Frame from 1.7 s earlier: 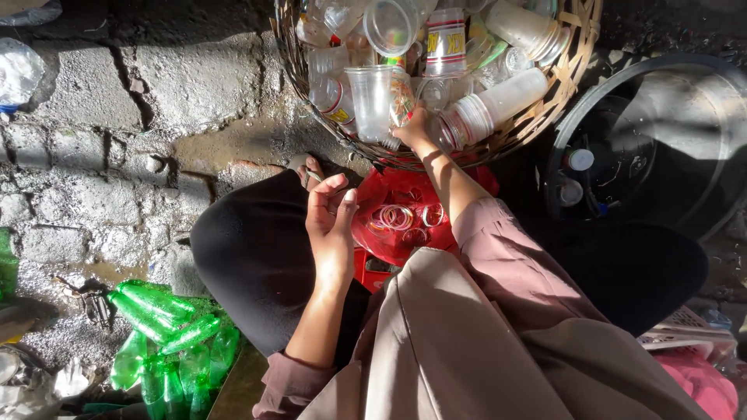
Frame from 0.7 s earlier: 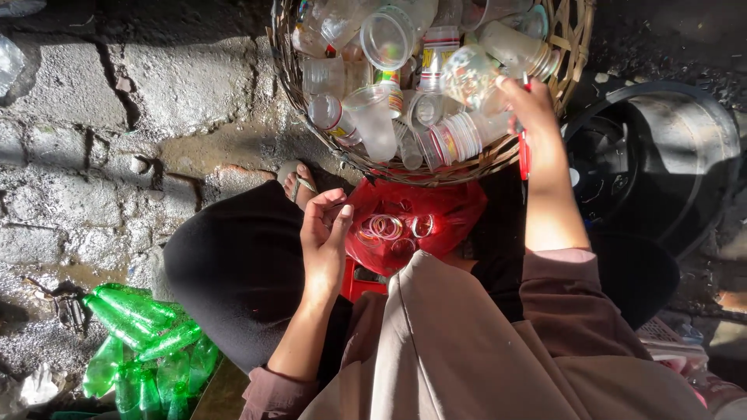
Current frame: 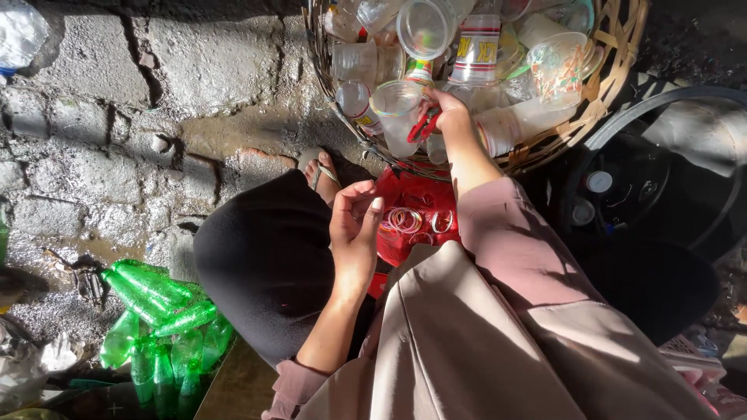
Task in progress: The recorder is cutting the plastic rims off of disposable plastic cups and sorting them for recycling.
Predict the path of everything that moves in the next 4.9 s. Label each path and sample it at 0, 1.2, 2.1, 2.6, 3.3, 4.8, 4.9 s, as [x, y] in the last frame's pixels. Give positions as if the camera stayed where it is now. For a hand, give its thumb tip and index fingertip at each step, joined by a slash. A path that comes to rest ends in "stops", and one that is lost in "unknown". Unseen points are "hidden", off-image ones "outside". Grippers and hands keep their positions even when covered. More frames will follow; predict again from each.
red utility knife: [423, 124] [442, 182] [461, 163] [482, 133] [515, 216] [528, 221] [527, 224]
plain clear plastic cup: [398, 115] [414, 126] stops
stack of green-label cups: [420, 72] [411, 140] [418, 133] [464, 108] [454, 91] stops
stack of red-label cups: hidden hidden hidden hidden outside [409, 109] [409, 109]
left hand: [382, 199]/[373, 184] [425, 128]/[422, 128] [435, 119]/[416, 129] [393, 60]/[366, 67] outside [482, 160]/[452, 109] [490, 179]/[478, 134]
right hand: [426, 87]/[425, 101] [437, 177]/[440, 183] [432, 159]/[441, 173] [457, 123]/[461, 127] [494, 217]/[496, 210] [544, 178]/[557, 152] [537, 183]/[549, 161]

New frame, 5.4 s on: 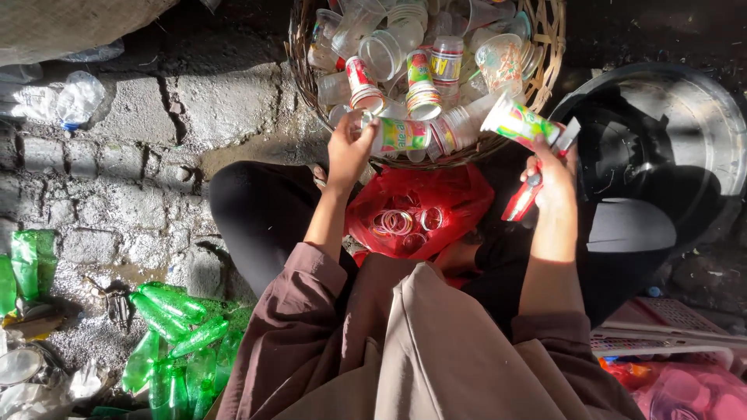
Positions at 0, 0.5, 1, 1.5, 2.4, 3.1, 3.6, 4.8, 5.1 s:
red utility knife: [533, 181] [465, 208] [466, 226] [468, 227] [449, 211] [443, 215] [440, 209] [437, 204] [469, 240]
white cup with green fruit label: [519, 123] [469, 100] stops
white cup with green Ale-Ale label: [400, 135] [421, 177] [422, 189] [443, 197] [424, 185] [424, 190] [422, 191] [422, 192] [442, 204]
left hand: [367, 120]/[362, 115] [411, 156]/[400, 156] [423, 196]/[427, 190] [458, 223]/[441, 185] [433, 201]/[433, 200] [434, 207]/[433, 206] [435, 209]/[433, 211] [435, 212]/[430, 215] [458, 234]/[438, 189]
right hand: [534, 136]/[550, 126] [429, 191]/[438, 173] [461, 199]/[464, 195] [458, 197]/[460, 202] [451, 218]/[447, 209] [448, 225]/[443, 205] [443, 220]/[441, 204] [438, 214]/[439, 206] [473, 219]/[453, 212]

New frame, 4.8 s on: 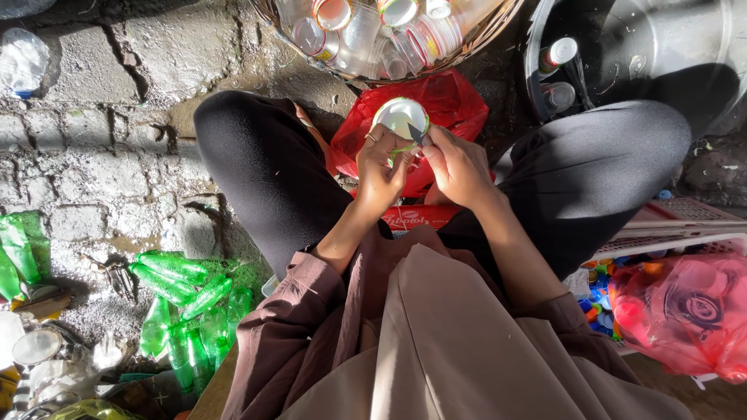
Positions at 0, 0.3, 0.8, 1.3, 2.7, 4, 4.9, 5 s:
red utility knife: [420, 138] [458, 174] [449, 167] [451, 176] [491, 185] [480, 193] [489, 195] [491, 194]
white cup with green Ale-Ale label: [400, 126] [423, 136] [407, 155] [410, 167] [431, 177] [434, 184] [442, 191] [438, 194]
left hand: [416, 146]/[413, 151] [444, 167]/[414, 117] [431, 185]/[408, 158] [427, 200]/[420, 166] [455, 220]/[447, 165] [459, 226]/[453, 167] [454, 242]/[459, 181] [444, 247]/[455, 195]
right hand: [422, 149]/[423, 141] [460, 149]/[439, 145] [456, 174]/[438, 134] [457, 186]/[439, 152] [484, 198]/[470, 160] [495, 195]/[469, 146] [496, 201]/[474, 152] [494, 205]/[470, 166]

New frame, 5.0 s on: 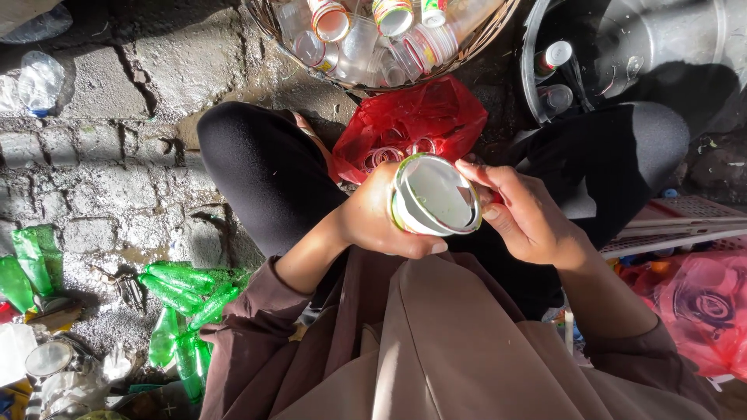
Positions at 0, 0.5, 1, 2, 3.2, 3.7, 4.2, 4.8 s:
red utility knife: [483, 195] [485, 184] [484, 197] [483, 202] [463, 177] [514, 156] [558, 138] [621, 121]
white cup with green Ale-Ale label: [431, 196] [437, 184] [435, 204] [439, 207] [435, 274] [353, 125] [522, 34] [570, 71]
thin plastic cup rim ring: hidden hidden [446, 202] [451, 203] [447, 166] [410, 155] stops
left hand: [438, 248]/[447, 197] [450, 224]/[450, 170] [434, 254]/[450, 218] [436, 263]/[457, 220] [401, 302]/[427, 298] [352, 112]/[343, 95] [384, 128]/[361, 82] [299, 71]/[287, 66]
right hand: [486, 205]/[462, 167] [477, 192]/[470, 162] [480, 208]/[468, 175] [492, 212]/[477, 183] [463, 194]/[456, 183] [422, 170]/[433, 164] [534, 70]/[551, 35] [577, 77]/[579, 64]

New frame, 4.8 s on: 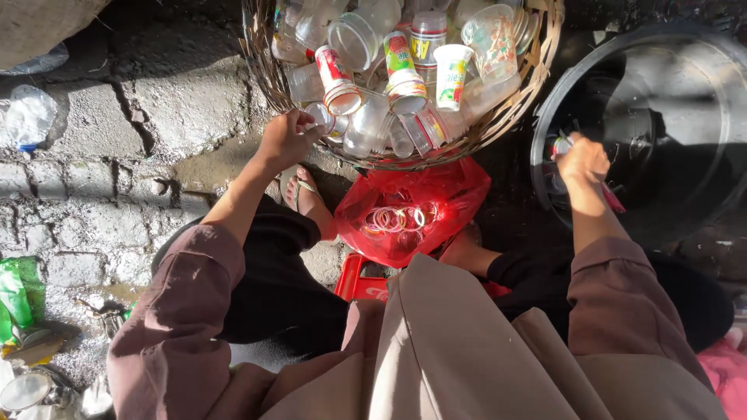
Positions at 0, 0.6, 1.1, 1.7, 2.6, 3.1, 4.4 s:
red utility knife: [609, 196] [515, 116] [516, 162] [535, 114] [552, 172] [494, 165] [472, 211]
white cup with green Ale-Ale label: [564, 148] [555, 131] stops
large clear cup with red lettering: hidden outside outside [473, 48] [338, 54] [359, 46] [359, 46]
tall frosted clear cup: hidden hidden hidden [497, 61] [528, 101] [470, 95] [416, 167]
clear cup with greenish rim: hidden hidden hidden [447, 51] [496, 79] [440, 72] [386, 108]
left hand: [320, 132]/[309, 125] outside outside [423, 78]/[414, 78] [296, 43]/[293, 45] [416, 75]/[417, 83] [406, 164]/[407, 156]
right hand: [569, 154]/[571, 142] [505, 118]/[512, 114] [511, 129]/[510, 126] [513, 72]/[531, 32] [557, 119]/[570, 108] [491, 106]/[503, 101] [489, 158]/[471, 181]

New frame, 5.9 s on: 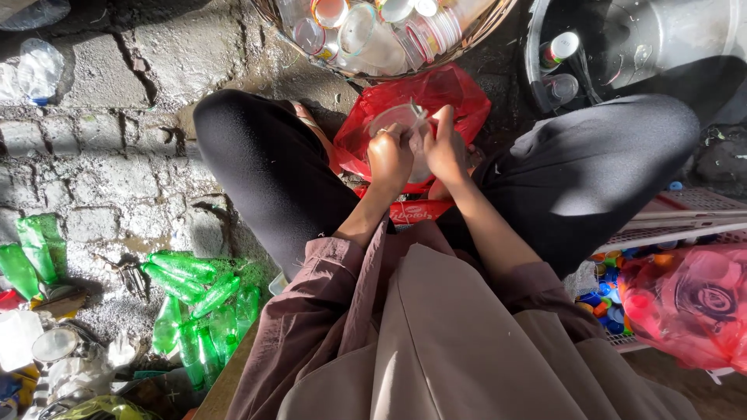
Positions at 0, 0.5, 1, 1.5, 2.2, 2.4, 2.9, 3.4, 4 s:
red utility knife: [430, 124] [424, 137] [423, 127] [427, 124] [427, 136] [422, 131] [421, 137] stops
tall frosted clear cup: [403, 134] [402, 133] [401, 134] [413, 147] [408, 131] [407, 135] [394, 129] [379, 126] [381, 129]
left hand: [411, 135]/[409, 134] [399, 123]/[400, 125] [408, 126]/[400, 130] [405, 133]/[411, 123] [401, 130]/[407, 129] [406, 132]/[409, 134] [402, 131]/[406, 133] stops

